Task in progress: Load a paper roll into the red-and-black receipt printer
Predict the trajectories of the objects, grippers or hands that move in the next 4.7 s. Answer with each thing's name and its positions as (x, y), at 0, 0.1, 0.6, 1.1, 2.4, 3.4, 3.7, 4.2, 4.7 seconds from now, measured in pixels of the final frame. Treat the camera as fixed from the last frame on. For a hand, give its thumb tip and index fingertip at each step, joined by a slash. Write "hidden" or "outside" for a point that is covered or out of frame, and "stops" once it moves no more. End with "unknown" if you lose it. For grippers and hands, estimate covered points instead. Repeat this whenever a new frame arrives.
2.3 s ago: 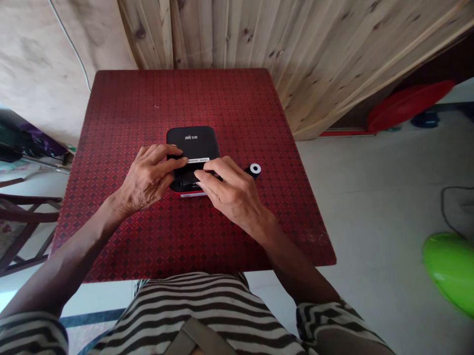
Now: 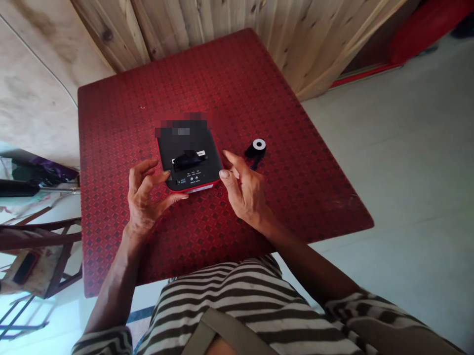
red-and-black receipt printer: (188, 158) (189, 158) (185, 149) (183, 150) (185, 149) (187, 152) stops
black paper roll with white end: hidden (187, 156) (187, 156) (179, 152) (223, 205) stops
black paper roll with white end: (257, 148) (257, 148) (257, 148) (257, 148) (257, 148) (184, 148) (188, 153) (188, 155) (185, 158)
right hand: (221, 171)/(217, 153) (221, 171)/(219, 150) (207, 147)/(200, 150) (185, 149)/(185, 154) (265, 182)/(260, 171) (195, 150)/(178, 145) (194, 148)/(187, 154) (191, 150)/(179, 155) (184, 168)/(182, 175)

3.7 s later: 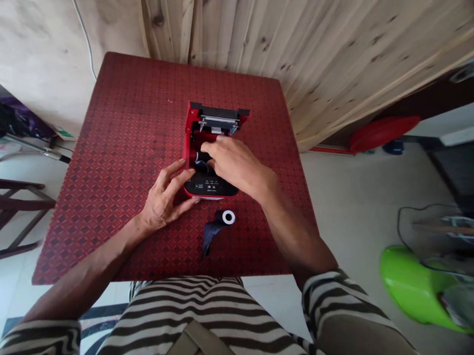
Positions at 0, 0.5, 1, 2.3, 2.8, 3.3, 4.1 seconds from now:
left hand: (198, 199)/(194, 170) (197, 200)/(194, 170) (198, 199)/(194, 170) (201, 193)/(210, 163) (203, 205)/(209, 163) (190, 196)/(192, 175) (192, 198)/(192, 173)
right hand: (213, 156)/(203, 158) (212, 157)/(198, 156) (205, 171)/(200, 177) (216, 184)/(208, 185) (218, 187)/(212, 181) (233, 173)/(225, 178) (230, 175)/(225, 179)

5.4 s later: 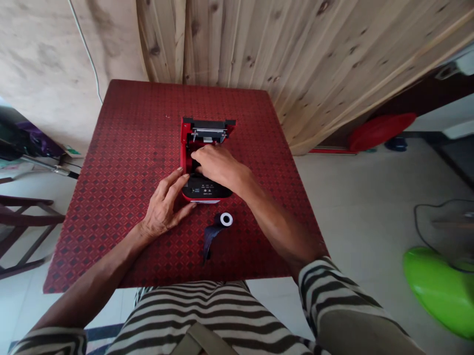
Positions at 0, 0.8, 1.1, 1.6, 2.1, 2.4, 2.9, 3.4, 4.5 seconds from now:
black paper roll with white end: (225, 220) (225, 220) (225, 220) (223, 220) (205, 164) (203, 168) (204, 170) (205, 169) hidden
black paper roll with white end: (197, 166) (251, 171) stops
left hand: (194, 204)/(188, 176) (195, 203)/(189, 174) (195, 204)/(190, 174) (195, 204)/(190, 175) (195, 205)/(189, 175) (195, 206)/(189, 175) (194, 207)/(189, 175) (200, 133)/(188, 96) (199, 211)/(206, 168)
right hand: (200, 165)/(196, 165) (245, 176)/(249, 169) (248, 188)/(257, 172) (221, 225)/(218, 213) (215, 168)/(202, 163) (209, 167)/(199, 170) (216, 170)/(194, 165) (213, 181)/(205, 189) (216, 189)/(206, 188)

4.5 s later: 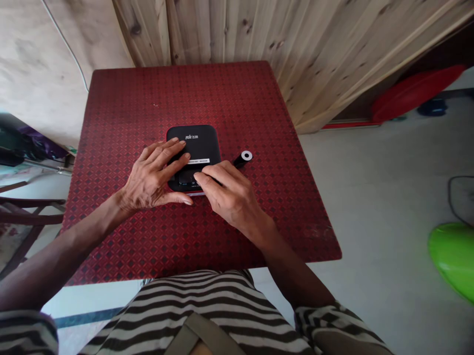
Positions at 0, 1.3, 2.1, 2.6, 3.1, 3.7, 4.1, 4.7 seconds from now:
black paper roll with white end: hidden hidden (190, 160) (190, 157) (214, 183) (202, 225) stops
black paper roll with white end: (245, 158) (245, 158) (245, 158) (245, 158) (245, 158) (245, 158) (244, 158) (194, 157)
left hand: (189, 205)/(193, 159) (179, 197)/(174, 173) (182, 196)/(172, 173) stops
right hand: (203, 181)/(193, 181) (224, 183)/(217, 176) (219, 159)/(209, 157) (192, 158)/(188, 158) (207, 194)/(205, 178) (225, 218)/(223, 207) (238, 167)/(240, 149) (203, 162)/(191, 155)

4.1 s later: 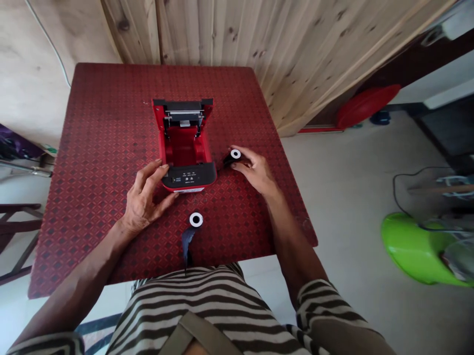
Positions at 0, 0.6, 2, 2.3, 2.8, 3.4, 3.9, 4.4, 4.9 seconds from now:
black paper roll with white end: (233, 156) (187, 153) (184, 154) (185, 158) hidden hidden hidden hidden (183, 153)
left hand: (176, 194)/(167, 167) (177, 195)/(168, 167) (165, 129)/(151, 91) (165, 138)/(174, 126) (177, 197)/(181, 157) (175, 193)/(165, 168) stops
right hand: (228, 164)/(229, 148) (196, 159)/(184, 152) (189, 166)/(186, 176) (194, 176)/(187, 182) (195, 178)/(185, 182) (224, 161)/(217, 165) (212, 165)/(208, 173) (211, 166)/(207, 172) (209, 150)/(202, 152)

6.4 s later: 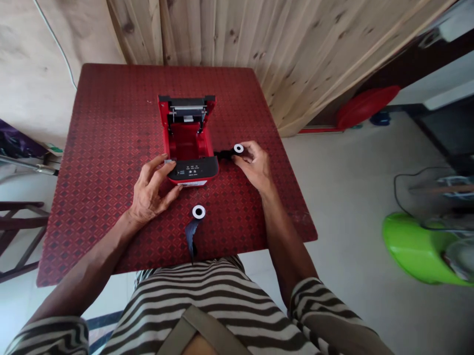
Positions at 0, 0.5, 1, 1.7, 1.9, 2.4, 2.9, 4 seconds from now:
black paper roll with white end: (199, 213) (199, 213) (203, 154) (186, 150) (188, 150) (187, 153) (187, 152) hidden
left hand: (180, 187)/(174, 163) (181, 187)/(175, 163) (180, 188)/(175, 164) (181, 188)/(176, 164) (181, 188)/(176, 164) (181, 188)/(176, 163) (176, 131)/(163, 88) (190, 193)/(190, 150)
right hand: (231, 157)/(235, 148) (206, 217)/(199, 202) (203, 168)/(193, 152) (193, 150)/(183, 146) (191, 150)/(183, 148) (198, 149)/(177, 149) (190, 160)/(188, 168) (202, 167)/(199, 157)

